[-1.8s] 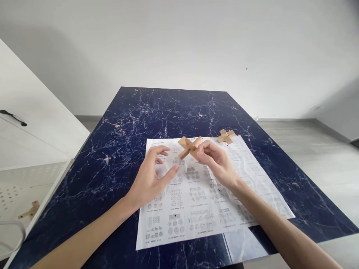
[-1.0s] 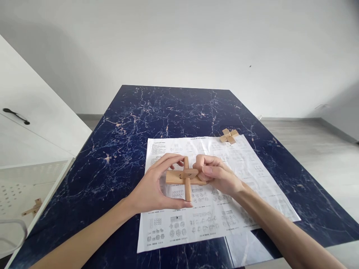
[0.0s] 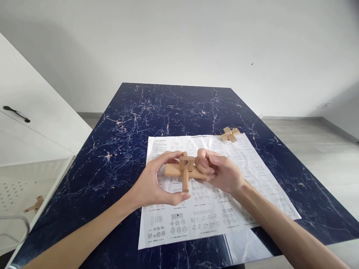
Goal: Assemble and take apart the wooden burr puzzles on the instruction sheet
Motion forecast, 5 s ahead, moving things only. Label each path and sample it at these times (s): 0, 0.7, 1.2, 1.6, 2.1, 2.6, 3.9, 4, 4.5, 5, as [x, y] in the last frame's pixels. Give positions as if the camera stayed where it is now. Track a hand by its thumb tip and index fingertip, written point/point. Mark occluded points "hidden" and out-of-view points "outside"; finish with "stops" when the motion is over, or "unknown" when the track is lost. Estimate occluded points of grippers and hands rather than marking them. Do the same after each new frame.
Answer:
flat wooden slat with cross-shaped slot, marked 1: [186, 173] [177, 163] [174, 164] [175, 165] [175, 164] [175, 163] [175, 174] [175, 175] [181, 180] [180, 176]
flat wooden slat with side notch, marked 3: [187, 165] [176, 155] [174, 156] [175, 156] [174, 157] [174, 157] [171, 170] [172, 171] [177, 176] [171, 175]
flat wooden slat with oval slot, marked 2: [185, 172] [179, 159] [177, 159] [178, 160] [177, 160] [182, 157] [179, 177] [180, 177] [187, 180] [185, 181]
left hand: [187, 196]/[185, 155] [183, 178]/[180, 151] [182, 177]/[179, 153] [183, 178]/[180, 152] [183, 178]/[180, 154] [176, 170]/[184, 156] [183, 222]/[179, 156] [180, 229]/[182, 152] [179, 213]/[188, 155] [182, 211]/[188, 154]
right hand: [209, 157]/[208, 169] [182, 171]/[186, 178] [183, 172]/[193, 180] [184, 171]/[195, 180] [184, 172]/[192, 180] [184, 173]/[194, 182] [184, 180]/[200, 188] [185, 180]/[200, 189] [191, 182]/[205, 189] [189, 179]/[197, 188]

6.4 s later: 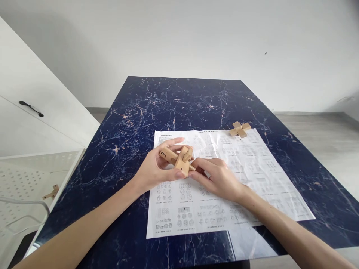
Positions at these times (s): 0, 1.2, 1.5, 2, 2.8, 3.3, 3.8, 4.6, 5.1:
flat wooden slat with cross-shaped slot, marked 1: [183, 161] [182, 160] [152, 129] [161, 141] [161, 140] [161, 140] [161, 140] [161, 140] [163, 144]
flat wooden slat with side notch, marked 3: [175, 159] [172, 169] [177, 166] [184, 153] [180, 158] [179, 157] [168, 141] [154, 147] [154, 147]
flat wooden slat with oval slot, marked 2: [186, 155] [183, 165] [182, 167] [190, 157] [193, 164] [195, 163] [209, 156] [199, 151] [188, 155]
left hand: [186, 179]/[185, 141] [186, 185]/[184, 138] [163, 135]/[150, 121] [169, 150]/[158, 130] [186, 156]/[183, 166] [183, 153]/[182, 163] [160, 131]/[162, 142] [151, 136]/[145, 148] [162, 141]/[160, 140]
right hand: [188, 171]/[199, 179] [185, 179]/[195, 185] [188, 174]/[200, 181] [192, 162]/[207, 172] [186, 172]/[189, 163] [188, 167]/[193, 166] [199, 154]/[202, 156] [193, 154]/[195, 156] [192, 154]/[192, 152]

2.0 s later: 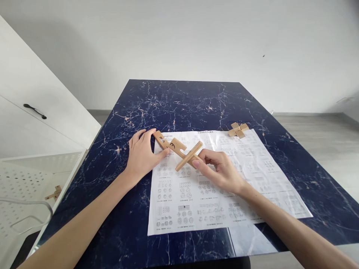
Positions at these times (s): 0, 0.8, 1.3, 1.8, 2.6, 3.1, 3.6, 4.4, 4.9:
flat wooden slat with cross-shaped slot, marked 1: [162, 141] [161, 140] [161, 140] [161, 140] [161, 140] [164, 144] [165, 145] [167, 150] [168, 149]
flat wooden slat with side notch, marked 3: [183, 152] [180, 157] [179, 156] [169, 141] [155, 148] [156, 148] [160, 153] hidden hidden
flat wooden slat with oval slot, marked 2: [189, 156] [193, 163] [195, 162] [208, 155] [198, 150] [188, 155] [185, 150] [177, 142] [176, 143]
left hand: [170, 150]/[158, 131] [186, 156]/[183, 165] [183, 153]/[182, 162] [160, 132]/[163, 142] [152, 136]/[147, 148] [162, 142]/[161, 141] [171, 151]/[169, 140] [176, 155]/[177, 137] [176, 155]/[180, 141]
right hand: [192, 161]/[206, 171] [186, 171]/[188, 163] [188, 166]/[192, 166] [198, 154]/[202, 156] [193, 154]/[195, 156] [192, 154]/[192, 152] [194, 155]/[192, 151] [191, 162]/[181, 154] [192, 159]/[186, 157]

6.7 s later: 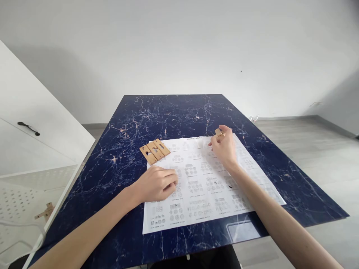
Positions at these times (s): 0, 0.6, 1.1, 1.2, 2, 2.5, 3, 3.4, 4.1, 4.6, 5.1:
pale notched wooden block, marked 1: [220, 135] [203, 135] [179, 164] [179, 165] [172, 168] [173, 170] [174, 175] [173, 172] [172, 177] [175, 170] [173, 171]
pale notched wooden block, marked 3: [219, 134] [202, 135] [173, 161] [172, 161] [167, 163] [166, 165] [168, 168] [166, 164] stops
pale notched wooden block, marked 2: [220, 134] [205, 133] [177, 155] [177, 155] [175, 162] [176, 163] [177, 169] [176, 166] [177, 172] [178, 164] [179, 172]
left hand: [171, 180]/[172, 188] [171, 177]/[172, 185] [179, 174]/[175, 151] [181, 178]/[177, 153] [176, 175]/[172, 157] [179, 176]/[169, 157] [182, 184]/[174, 160] [181, 179]/[172, 158] [180, 189]/[180, 162] [181, 180]/[172, 157] [181, 189]/[181, 155]
right hand: [214, 137]/[218, 127] [207, 134]/[208, 134] [190, 155]/[187, 159] [190, 156]/[187, 160] [176, 173]/[182, 175] [176, 172]/[181, 172] [181, 175]/[170, 173] [177, 172]/[171, 169] [174, 180]/[180, 187] [178, 169]/[178, 174] [176, 179]/[178, 187]

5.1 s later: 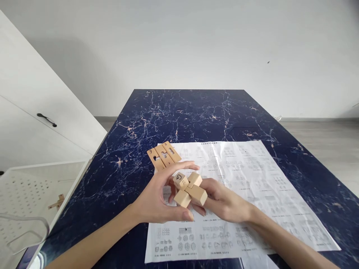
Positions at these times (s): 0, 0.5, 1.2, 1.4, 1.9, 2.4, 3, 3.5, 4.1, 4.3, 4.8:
pale notched wooden block, marked 1: [187, 192] [188, 194] [186, 194] [184, 186] [187, 183] [191, 185] [191, 181] [190, 182] [164, 157] stops
pale notched wooden block, marked 3: [181, 181] [180, 184] [180, 183] [178, 178] [181, 176] [183, 178] [180, 175] [174, 179] [186, 169] [187, 168] [185, 181]
pale notched wooden block, marked 2: [196, 194] [197, 193] [197, 193] [193, 185] [196, 181] [198, 180] [196, 178] [183, 183] [188, 172] [189, 171] [193, 185]
left hand: [199, 224]/[198, 169] [197, 228]/[197, 177] [198, 222]/[199, 177] [192, 206]/[195, 171] [191, 206]/[189, 168] [194, 207]/[193, 168] [193, 198]/[192, 166] [194, 197]/[191, 166] [173, 162]/[164, 148] [171, 159]/[170, 151] [187, 177]/[185, 178]
right hand: [190, 199]/[192, 211] [188, 199]/[195, 213] [187, 196]/[191, 214] [186, 192]/[190, 210] [196, 186]/[205, 195] [198, 184]/[207, 193] [198, 182]/[200, 187] [191, 190]/[198, 197] [195, 171]/[203, 183] [196, 170]/[203, 183] [193, 184]/[208, 194]

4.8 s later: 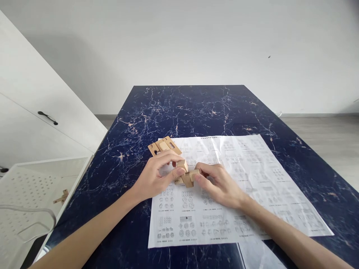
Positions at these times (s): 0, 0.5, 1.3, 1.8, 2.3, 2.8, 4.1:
pale notched wooden block, marked 3: [185, 173] [191, 183] [156, 151] hidden hidden hidden hidden
pale notched wooden block, marked 2: [192, 176] [191, 163] [190, 152] [187, 162] [169, 142] [186, 140] hidden
left hand: [187, 167]/[185, 169] [193, 192]/[201, 184] [157, 144]/[154, 148] [183, 166]/[187, 156] [165, 143]/[170, 140] [179, 136]/[181, 134] [180, 150]/[175, 134]
right hand: [192, 175]/[207, 184] [199, 157]/[214, 174] [193, 158]/[193, 170] [188, 167]/[198, 183] [188, 166]/[187, 176] [188, 168]/[188, 178] [189, 171]/[194, 182]

